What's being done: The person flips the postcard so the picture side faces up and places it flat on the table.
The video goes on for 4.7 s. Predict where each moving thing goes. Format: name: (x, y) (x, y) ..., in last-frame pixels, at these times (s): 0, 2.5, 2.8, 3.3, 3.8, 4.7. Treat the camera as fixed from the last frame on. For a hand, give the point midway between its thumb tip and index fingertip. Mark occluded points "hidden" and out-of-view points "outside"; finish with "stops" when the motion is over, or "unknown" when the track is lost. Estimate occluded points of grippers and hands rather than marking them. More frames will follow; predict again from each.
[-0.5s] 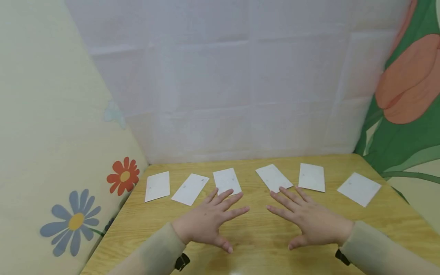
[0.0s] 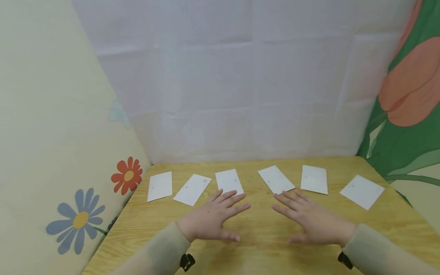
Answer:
white postcard with black calligraphy: (362, 192) (350, 203) (340, 211) (312, 215) (305, 217) (289, 227)
left hand: (232, 220) (281, 217) (280, 217) (275, 216) (271, 223) (260, 227)
right hand: (265, 220) (315, 221) (302, 227) (278, 232) (269, 238) (276, 228)

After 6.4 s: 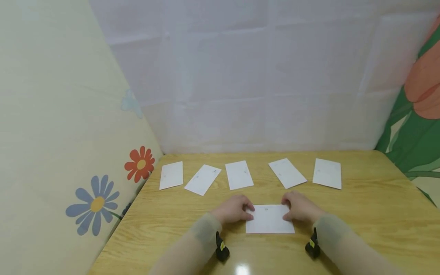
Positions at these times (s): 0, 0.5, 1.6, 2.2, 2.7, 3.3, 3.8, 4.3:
white postcard with black calligraphy: (269, 218) (269, 219) (268, 216) (267, 201) (266, 206) (266, 212) stops
left hand: (239, 213) (239, 210) (236, 202) (235, 196) (234, 208) (235, 222) (236, 225) (235, 225)
right hand: (267, 210) (268, 210) (268, 201) (269, 196) (269, 209) (270, 221) (271, 225) (268, 221)

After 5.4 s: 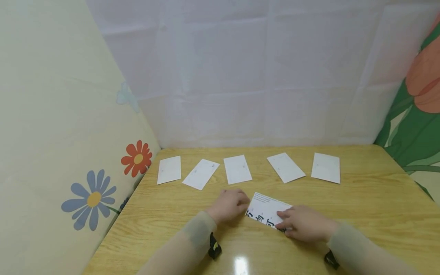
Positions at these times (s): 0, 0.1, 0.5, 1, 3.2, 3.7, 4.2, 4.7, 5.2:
white postcard with black calligraphy: (269, 211) (271, 212) (285, 213) (303, 213) hidden hidden (368, 185) stops
dark green postcard with white back: (237, 170) (237, 170) (237, 170) (239, 173) (245, 192) (247, 194) (248, 194) (250, 196) (262, 208)
left hand: (235, 202) (233, 198) (229, 188) (229, 195) (229, 216) (234, 218) (238, 222) (238, 224) (234, 230)
right hand: (264, 229) (267, 230) (277, 233) (292, 234) unknown

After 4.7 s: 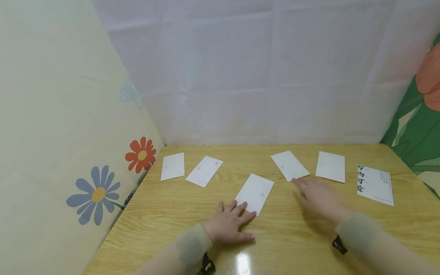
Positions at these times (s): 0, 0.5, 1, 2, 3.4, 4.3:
dark green postcard with white back: (254, 194) (266, 207) (270, 218) (270, 218) (271, 217) (270, 210)
left hand: (241, 222) (237, 228) (233, 231) (240, 211) (238, 209) (236, 197)
right hand: (282, 184) (270, 196) (269, 208) (268, 210) (269, 208) (271, 194)

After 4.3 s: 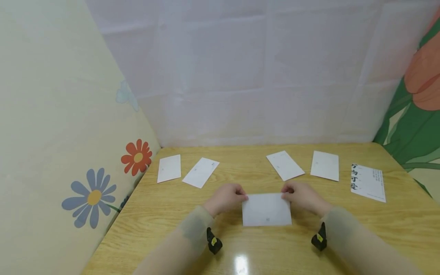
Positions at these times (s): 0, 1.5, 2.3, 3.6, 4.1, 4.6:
dark green postcard with white back: (266, 209) (264, 202) (264, 207) (263, 212) (264, 216) (259, 221)
left hand: (232, 198) (231, 209) (234, 217) (240, 203) (251, 209) (250, 215)
right hand: (266, 194) (269, 208) (270, 216) (255, 237) (247, 242) (260, 231)

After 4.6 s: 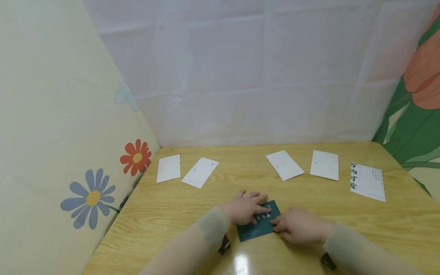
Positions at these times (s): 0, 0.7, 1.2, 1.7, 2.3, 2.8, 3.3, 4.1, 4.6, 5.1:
dark green postcard with white back: (258, 221) (257, 212) (255, 208) (252, 198) (250, 190) (250, 189) (250, 188) (247, 182) (245, 179) (245, 179)
white postcard: (324, 165) (324, 165) (324, 165) (324, 165) (325, 165) (325, 166) (326, 169) (329, 177) (331, 182) (333, 191)
left hand: (250, 215) (241, 226) (238, 224) (234, 214) (233, 204) stops
right hand: (260, 231) (256, 226) (257, 219) (282, 189) (298, 178) (299, 182) (300, 186) (301, 197) (303, 202) (304, 213)

